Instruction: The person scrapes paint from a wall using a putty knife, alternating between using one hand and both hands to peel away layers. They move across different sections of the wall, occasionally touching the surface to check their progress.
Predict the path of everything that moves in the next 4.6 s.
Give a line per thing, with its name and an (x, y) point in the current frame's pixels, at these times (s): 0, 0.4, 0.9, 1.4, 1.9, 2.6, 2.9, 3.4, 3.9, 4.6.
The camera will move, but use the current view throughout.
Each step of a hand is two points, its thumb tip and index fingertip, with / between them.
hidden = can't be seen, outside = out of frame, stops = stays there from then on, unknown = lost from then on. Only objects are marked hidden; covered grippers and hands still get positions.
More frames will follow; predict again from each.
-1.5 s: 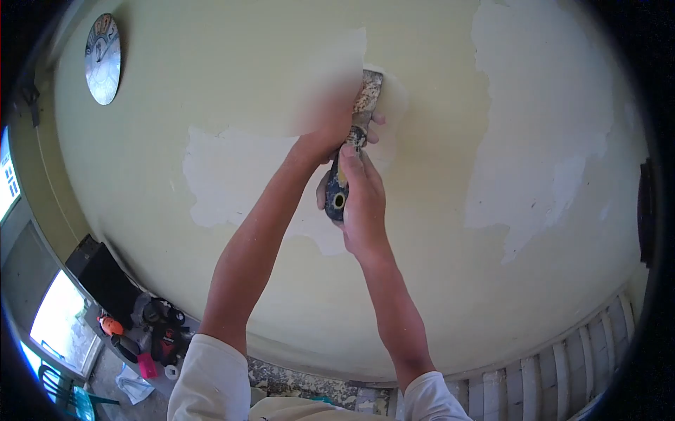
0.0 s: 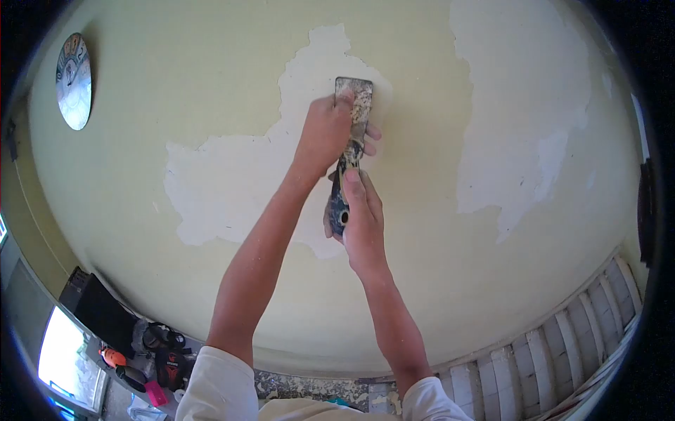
putty knife with black handle: (352, 151) (352, 128) (358, 135) (352, 108) (350, 120) (351, 101) (354, 89) (354, 92) (354, 80) (355, 65)
left hand: (355, 90)/(370, 107) (355, 72)/(370, 88) (357, 80)/(376, 89) (357, 67)/(365, 79) (347, 70)/(360, 83) (347, 54)/(359, 67) (349, 44)/(362, 56) (344, 48)/(363, 54) (336, 43)/(358, 47) (327, 32)/(349, 32)
right hand: (355, 169)/(332, 180) (349, 138)/(329, 157) (362, 146)/(345, 168) (355, 126)/(339, 151) (348, 129)/(328, 153) (348, 114)/(325, 132) (355, 100)/(335, 129) (359, 107)/(347, 132) (374, 102)/(374, 94) (381, 74)/(373, 71)

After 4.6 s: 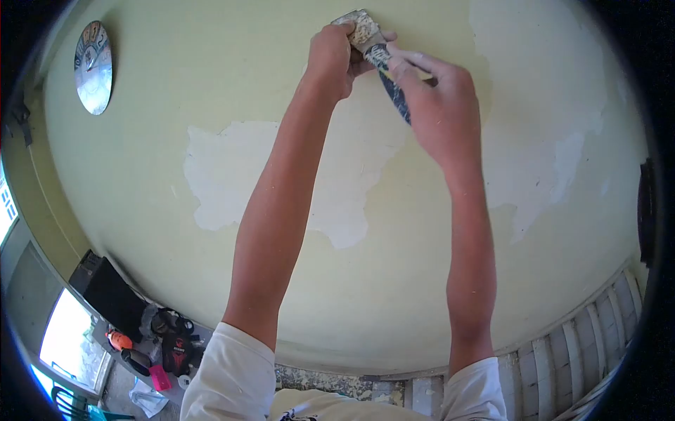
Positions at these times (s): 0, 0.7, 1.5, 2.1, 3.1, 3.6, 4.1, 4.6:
putty knife with black handle: (378, 56) (389, 54) (376, 24) (392, 332) (528, 181) (534, 134) (538, 133) (538, 125)
left hand: (351, 24)/(372, 25) (354, 28)/(378, 26) (338, 10)/(360, 12) (317, 302)/(304, 287) (510, 158)/(513, 180) (511, 114)/(526, 129) (510, 114)/(524, 132) (509, 108)/(526, 127)
right hand: (403, 64)/(396, 62) (415, 62)/(408, 57) (404, 25)/(406, 33) (395, 355)/(391, 342) (543, 207)/(547, 197) (553, 149)/(555, 144) (552, 144)/(555, 142) (557, 136)/(559, 134)

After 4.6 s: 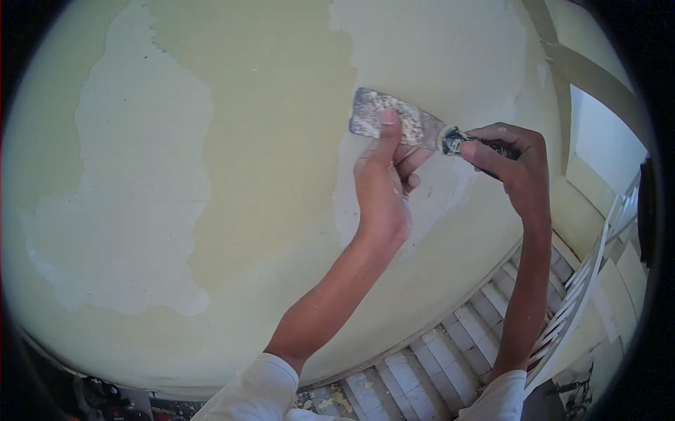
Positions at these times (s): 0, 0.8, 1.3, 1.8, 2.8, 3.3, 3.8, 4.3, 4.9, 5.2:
putty knife with black handle: (435, 135) (434, 130) (435, 119) (430, 98) (433, 46) (372, 30) (432, 92) (379, 96) (363, 307) (296, 358)
left hand: (385, 113)/(413, 138) (384, 107)/(407, 115) (388, 92)/(408, 101) (383, 82)/(397, 81) (373, 33)/(394, 37) (303, 28)/(336, 28) (383, 89)/(410, 106) (342, 100)/(363, 106) (255, 282)/(274, 266) (275, 327)/(292, 324)
right hand: (467, 149)/(469, 143) (468, 144)/(470, 142) (473, 135)/(473, 132) (473, 115)/(477, 120) (476, 50)/(481, 57) (418, 28)/(437, 37) (472, 103)/(478, 102) (426, 102)/(437, 98) (377, 338)/(377, 322) (301, 383)/(301, 377)

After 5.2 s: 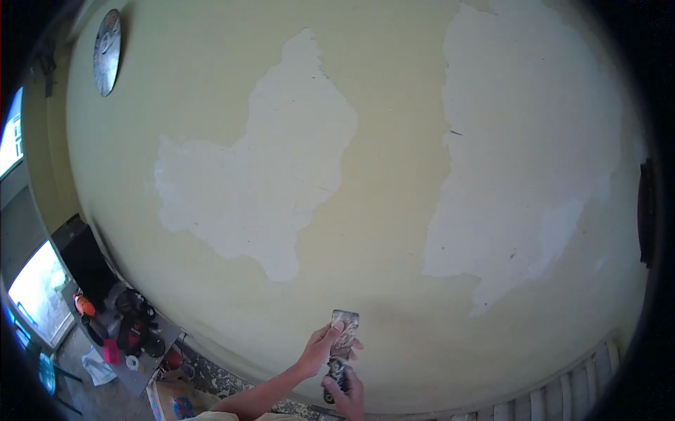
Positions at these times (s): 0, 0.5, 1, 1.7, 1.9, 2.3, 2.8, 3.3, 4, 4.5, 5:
putty knife with black handle: (339, 356) (330, 359) (358, 379) (354, 380) (350, 379) (346, 375) (328, 358) (327, 351) (318, 347) (321, 340) (317, 340)
left hand: (338, 322)/(353, 329) (320, 317)/(327, 323) (349, 339)/(352, 341) (343, 351)/(340, 341) (340, 351)/(330, 341) (351, 351)/(360, 349) (347, 339)/(346, 343) (354, 338)/(344, 347) (350, 334)/(337, 345) (351, 328)/(339, 333) (348, 327)/(338, 331)
right hand: (328, 378)/(331, 374) (329, 383)/(330, 381) (359, 402)/(356, 400) (357, 405)/(355, 397) (351, 401)/(348, 394) (340, 395)/(336, 386) (317, 371)/(306, 365) (305, 364)/(291, 357) (296, 364)/(282, 354) (296, 362)/(281, 359) (287, 361)/(275, 358)

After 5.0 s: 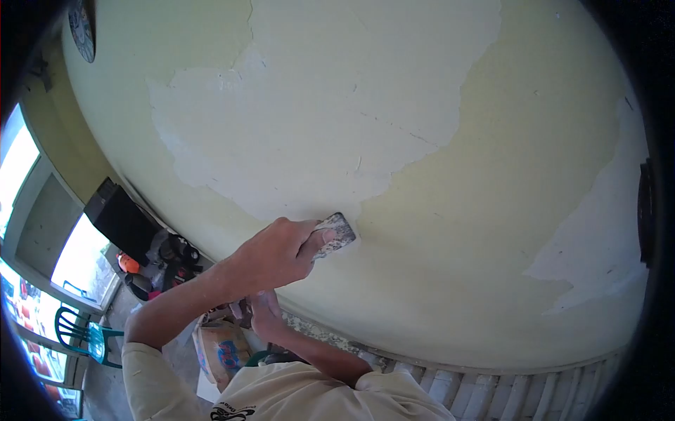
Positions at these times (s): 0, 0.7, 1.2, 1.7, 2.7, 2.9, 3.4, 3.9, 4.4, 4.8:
putty knife with black handle: (290, 258) (285, 256) (303, 253) (304, 249) (283, 226) (279, 219) (259, 182) (279, 171) (249, 150) (243, 141)
left hand: (331, 237)/(319, 245) (322, 228)/(310, 243) (333, 221)/(324, 243) (343, 213)/(326, 241) (305, 209)/(293, 230) (306, 200)/(290, 214) (286, 172)/(266, 179) (300, 164)/(274, 174) (283, 135)/(261, 154) (278, 125)/(259, 142)
right hand: (253, 289)/(240, 284) (249, 286)/(236, 282) (268, 283)/(254, 274) (266, 283)/(248, 280) (251, 257)/(237, 251) (240, 252)/(226, 252) (200, 206)/(192, 225) (204, 202)/(203, 224) (182, 183)/(166, 193) (176, 173)/(163, 184)

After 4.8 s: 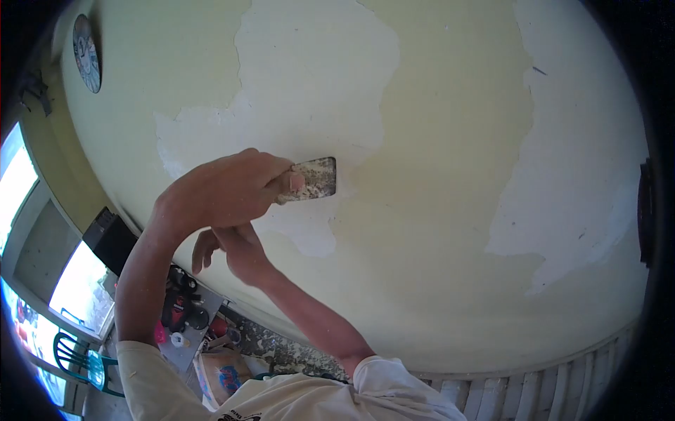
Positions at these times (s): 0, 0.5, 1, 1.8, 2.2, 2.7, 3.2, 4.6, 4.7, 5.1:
putty knife with black handle: (270, 189) (283, 180) (287, 180) (316, 276) (318, 249) (308, 234) (314, 227) (317, 211) (306, 197) (282, 138)
left hand: (299, 179)/(281, 189) (308, 173)/(287, 181) (311, 171)/(288, 178) (287, 221)/(290, 204) (331, 211)/(345, 229) (332, 201)/(335, 225) (340, 194)/(343, 219) (336, 154)/(345, 186) (328, 143)/(332, 171) (326, 101)/(295, 142)
right hand: (216, 213)/(199, 221) (224, 211)/(203, 214) (224, 210)/(203, 219) (313, 305)/(308, 300) (301, 284)/(290, 274) (285, 265)/(273, 257) (287, 262)/(276, 253) (289, 259)/(285, 244) (276, 228)/(268, 220) (225, 169)/(208, 173)

